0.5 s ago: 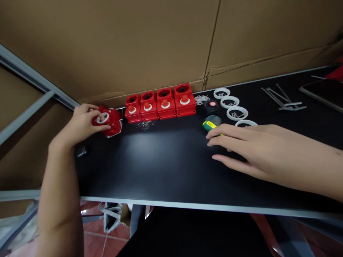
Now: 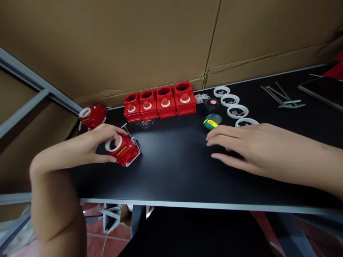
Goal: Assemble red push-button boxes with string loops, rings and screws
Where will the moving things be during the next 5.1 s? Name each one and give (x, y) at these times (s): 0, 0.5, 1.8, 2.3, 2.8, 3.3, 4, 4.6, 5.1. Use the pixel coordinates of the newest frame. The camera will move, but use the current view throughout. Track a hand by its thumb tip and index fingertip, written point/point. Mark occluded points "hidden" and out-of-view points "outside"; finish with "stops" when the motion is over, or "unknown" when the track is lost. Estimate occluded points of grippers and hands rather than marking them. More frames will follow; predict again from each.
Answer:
red push-button box with white ring: (123, 149) (165, 185) (137, 135) stops
small T-shaped metal hammer: (130, 135) (175, 162) (199, 152) (190, 152) (194, 156) hidden hidden hidden (196, 164)
white string: (135, 156) (183, 194) (179, 148) (177, 147) (178, 150) (179, 152) stops
left hand: (120, 156)/(118, 149) (154, 197)/(158, 198) (177, 157)/(184, 146) (178, 150)/(177, 153) (180, 151)/(176, 148) (181, 155)/(176, 153) (177, 152)/(177, 151) (175, 154)/(176, 152) (174, 151)/(174, 151)

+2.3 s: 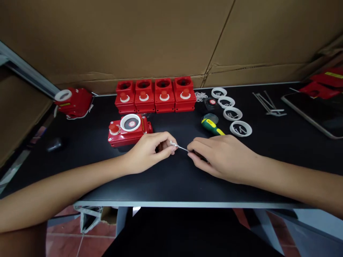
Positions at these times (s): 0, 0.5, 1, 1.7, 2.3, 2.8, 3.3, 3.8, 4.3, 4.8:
small T-shaped metal hammer: (187, 150) (191, 154) hidden hidden hidden (193, 162) (193, 162) (194, 161) stops
white string: (174, 144) (175, 147) (177, 150) (176, 150) (175, 152) (175, 150) (174, 150) (174, 148) (174, 147) (176, 145)
left hand: (176, 148)/(174, 151) (178, 149)/(173, 146) (179, 152)/(173, 150) (174, 150)/(174, 149) (172, 152)/(173, 150) (171, 148)/(172, 148) (170, 149)/(170, 150) (170, 154)/(171, 151) (173, 151)/(169, 147) (178, 152)/(174, 140)
right hand: (188, 152)/(191, 153) (182, 149)/(182, 152) (181, 152)/(181, 153) (177, 151)/(180, 151) (177, 155)/(179, 153) (174, 152)/(177, 151) (177, 151)/(178, 151) (179, 151)/(178, 154) (178, 152)/(181, 151) (178, 148)/(180, 148)

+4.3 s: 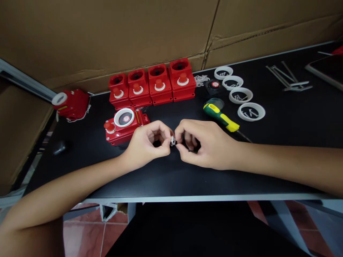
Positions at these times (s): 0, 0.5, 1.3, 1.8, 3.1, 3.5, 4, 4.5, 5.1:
left hand: (173, 146)/(168, 141) (177, 146)/(173, 133) (183, 140)/(170, 133) (185, 141)/(173, 140) (174, 141)/(175, 142) (171, 142)/(171, 143) (169, 143)/(170, 144) (173, 142)/(174, 142) (168, 145)/(167, 146)

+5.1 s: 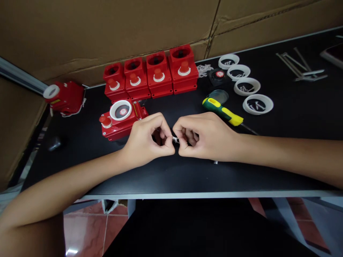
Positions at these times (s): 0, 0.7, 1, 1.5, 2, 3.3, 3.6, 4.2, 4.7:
white string: (175, 138) (175, 135) (179, 139) (178, 138) (175, 137) (179, 131) (178, 130) (177, 132) (179, 134)
left hand: (168, 141)/(166, 142) (170, 138)/(171, 137) (177, 140)/(174, 139) (176, 139)/(173, 142) (180, 136)/(171, 138) (182, 138)/(176, 134) (184, 136)/(173, 135) (183, 135)/(171, 135) (180, 135)/(165, 137)
right hand: (181, 142)/(182, 142) (182, 140)/(183, 141) (183, 140)/(184, 140) (183, 140)/(185, 140) (181, 141)/(183, 142) (181, 133)/(189, 132) (178, 133)/(181, 131) (182, 139)/(184, 136) (188, 137)/(191, 134)

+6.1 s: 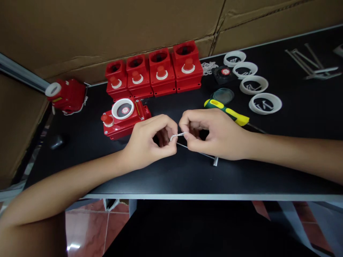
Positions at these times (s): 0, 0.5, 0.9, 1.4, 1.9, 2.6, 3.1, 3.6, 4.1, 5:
small T-shaped metal hammer: (197, 152) (197, 152) (197, 152) (197, 152) (197, 152) (197, 152) (197, 152) (197, 152) (197, 152) (191, 148)
white string: (177, 135) (180, 131) (179, 132) (180, 135) (181, 137) (188, 127) (178, 148) (183, 134) (188, 129) (181, 135)
left hand: (175, 139)/(174, 140) (178, 137)/(173, 137) (183, 139)/(172, 138) (184, 141)/(174, 145) (178, 145)/(168, 146) (172, 145)/(165, 144) (178, 138)/(164, 143) (184, 130)/(170, 135) (180, 128)/(171, 135) (174, 133)/(173, 132)
right hand: (185, 140)/(191, 139) (186, 132)/(191, 127) (182, 134)/(183, 136) (184, 136)/(185, 139) (190, 134)/(193, 136) (191, 114)/(208, 116) (194, 117)/(198, 110) (180, 136)/(188, 138) (191, 129)/(212, 136) (192, 148)/(209, 146)

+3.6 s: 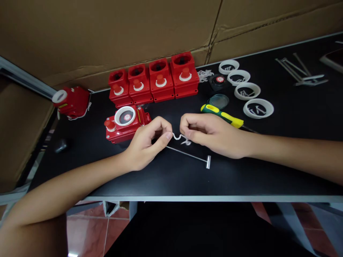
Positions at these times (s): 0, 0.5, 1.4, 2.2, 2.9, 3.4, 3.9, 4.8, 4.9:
small T-shaped metal hammer: (190, 155) (190, 155) (189, 151) (203, 119) (321, 49) (303, 68) (306, 67) (316, 64) (316, 64)
white string: (181, 138) (185, 133) (179, 139) (183, 126) (181, 149) (183, 151) (183, 150) (175, 152) (175, 152)
green and yellow screwdriver: (228, 119) (228, 119) (228, 119) (228, 119) (228, 119) (228, 119) (228, 119) (243, 118) (258, 123)
left hand: (181, 134)/(169, 138) (178, 132)/(170, 139) (173, 136)/(172, 136) (178, 145)/(169, 156) (177, 148)/(170, 156) (174, 150)/(181, 150) (168, 153)/(181, 158) (138, 138)/(128, 112) (136, 137)/(130, 113)
right hand: (178, 139)/(186, 141) (188, 133)/(208, 140) (190, 151)/(206, 149) (206, 129)/(221, 137) (306, 59)/(310, 61) (309, 67)/(302, 71) (248, 70)/(247, 71) (214, 120)/(214, 114) (217, 114)/(230, 112)

